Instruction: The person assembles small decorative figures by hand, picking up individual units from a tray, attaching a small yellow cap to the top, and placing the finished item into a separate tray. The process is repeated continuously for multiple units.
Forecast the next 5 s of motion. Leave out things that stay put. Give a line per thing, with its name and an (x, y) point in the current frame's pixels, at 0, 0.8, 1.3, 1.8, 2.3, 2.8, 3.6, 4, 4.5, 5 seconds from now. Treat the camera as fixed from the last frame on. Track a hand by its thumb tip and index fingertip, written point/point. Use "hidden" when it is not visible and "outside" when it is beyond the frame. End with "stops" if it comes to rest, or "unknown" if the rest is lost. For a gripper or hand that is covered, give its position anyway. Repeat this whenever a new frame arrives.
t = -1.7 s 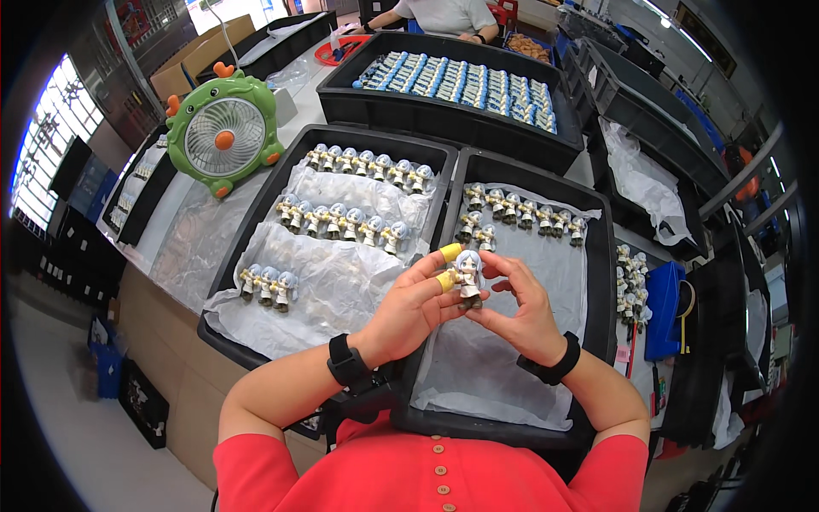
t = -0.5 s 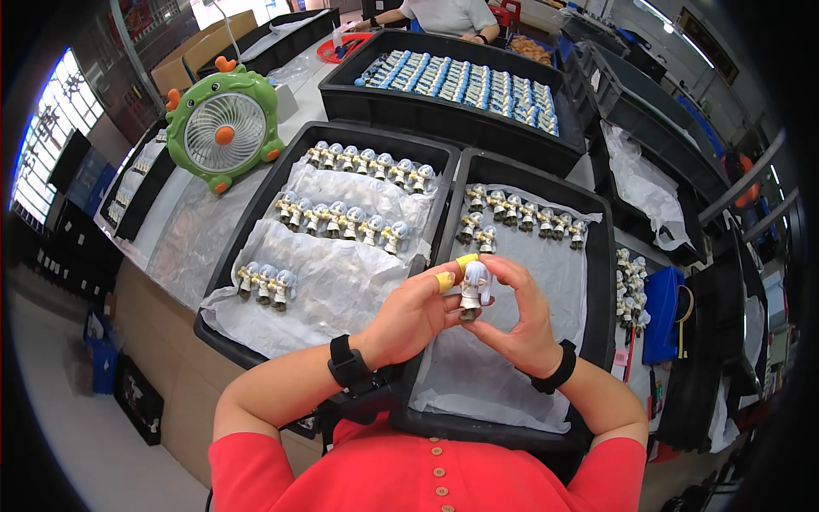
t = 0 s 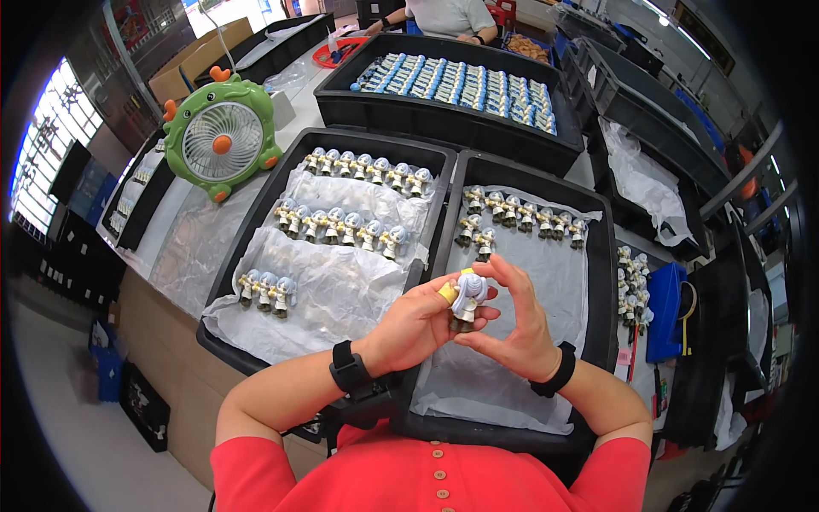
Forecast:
blue-haired figurine in white robe: (467, 301) (466, 298) (466, 300) (467, 301) (465, 297) (470, 297) (293, 284) (294, 298) (294, 311) (295, 321)
left hand: (455, 280)/(486, 272) (449, 276)/(483, 273) (448, 277)/(482, 275) (450, 276)/(484, 279) (449, 274)/(480, 264) (455, 280)/(485, 263) (311, 291)/(310, 251) (306, 305)/(309, 279) (310, 324)/(299, 297) (306, 321)/(299, 300)
right hand: (465, 339)/(494, 258) (464, 339)/(490, 254) (465, 338)/(483, 264) (464, 339)/(480, 266) (481, 313)/(488, 269) (495, 299)/(495, 290) (515, 276)/(507, 268) (512, 276)/(506, 269) stops

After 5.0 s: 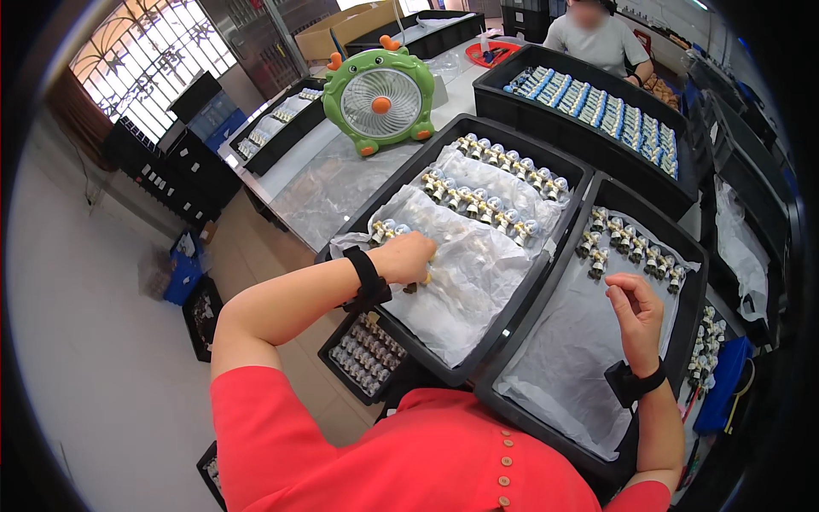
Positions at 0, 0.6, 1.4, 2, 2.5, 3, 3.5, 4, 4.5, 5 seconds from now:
blue-haired figurine in white robe: (598, 261) (598, 261) (598, 261) (602, 265) (589, 293) (589, 300) (596, 295) (590, 294) stops
left hand: (423, 279)/(422, 260) (430, 261)/(432, 242) (453, 276)/(456, 251) (577, 318)/(585, 312) (583, 284)/(590, 284) (581, 291)/(594, 283) (583, 289)/(601, 272) (584, 296)/(593, 270) (584, 300)/(590, 268) (584, 303)/(591, 268)
right hand: (614, 291)/(610, 284) (613, 291)/(609, 285) (590, 295)/(590, 286) (587, 277)/(608, 250) (572, 322)/(604, 269) (573, 328)/(605, 271) (578, 326)/(612, 266) (576, 326)/(607, 266) (578, 325)/(604, 272) (586, 316)/(602, 274)

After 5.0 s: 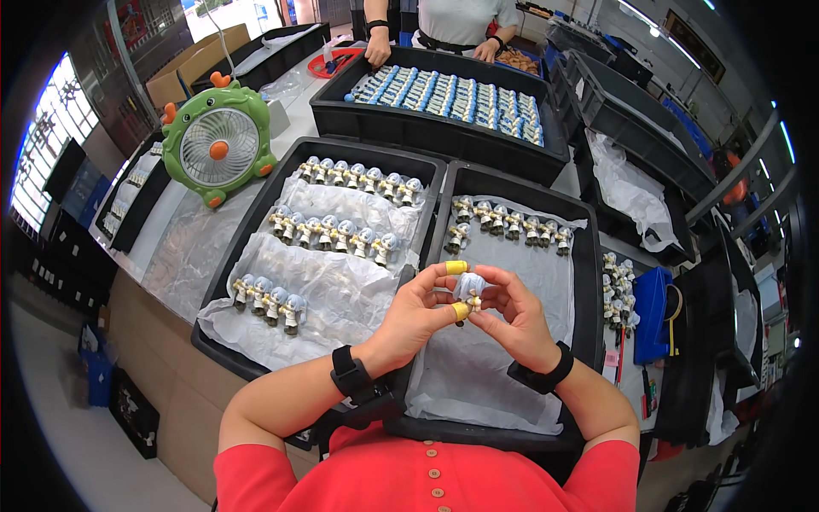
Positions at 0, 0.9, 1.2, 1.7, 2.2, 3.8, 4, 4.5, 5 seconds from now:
blue-haired figurine in white robe: (468, 298) (478, 287) (480, 286) (480, 288) (482, 286) (476, 296) (469, 300) (472, 292) (470, 284)
left hand: (466, 307)/(464, 268) (472, 316)/(470, 268) (471, 314)/(471, 268) (465, 312)/(472, 268) (469, 307)/(471, 268) (471, 305)/(470, 261) (471, 308)/(471, 261) (472, 306)/(470, 254) (465, 298)/(459, 249)
right hand: (472, 318)/(477, 271) (495, 289)/(484, 261) (498, 286)/(486, 258) (499, 285)/(486, 259) (502, 283)/(486, 260) (485, 312)/(497, 278) (479, 318)/(487, 284) (484, 311)/(492, 286) (487, 309)/(495, 284)

